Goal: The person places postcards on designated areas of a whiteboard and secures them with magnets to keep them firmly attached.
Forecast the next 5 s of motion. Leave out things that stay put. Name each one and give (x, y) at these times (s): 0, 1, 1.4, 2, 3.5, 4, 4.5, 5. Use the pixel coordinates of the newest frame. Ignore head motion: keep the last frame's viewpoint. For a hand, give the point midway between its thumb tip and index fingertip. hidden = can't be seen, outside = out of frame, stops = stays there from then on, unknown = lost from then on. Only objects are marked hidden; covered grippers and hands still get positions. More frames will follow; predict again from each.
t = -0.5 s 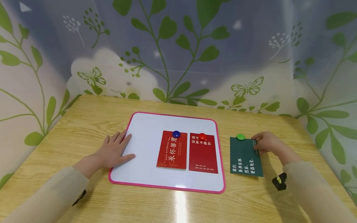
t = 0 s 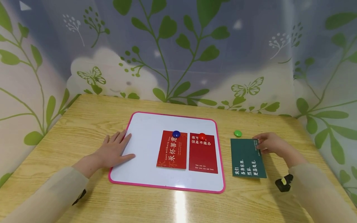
dark green postcard: (248, 158) (227, 147) (200, 144) (163, 140) (142, 145) stops
right hand: (251, 142) (232, 131) (209, 126) (177, 123) (162, 120) (166, 121) (176, 121) (191, 121)

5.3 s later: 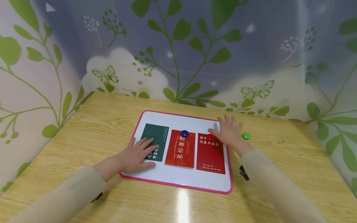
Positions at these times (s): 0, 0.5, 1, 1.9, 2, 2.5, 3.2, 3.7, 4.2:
green round magnet: (246, 136) (246, 136) (246, 136) (245, 135) (244, 134) (220, 123) (178, 120) (162, 123) (158, 127)
right hand: (213, 123) (235, 126) (241, 130) (240, 134) (240, 134) (219, 124) (178, 120) (163, 124) (160, 127)

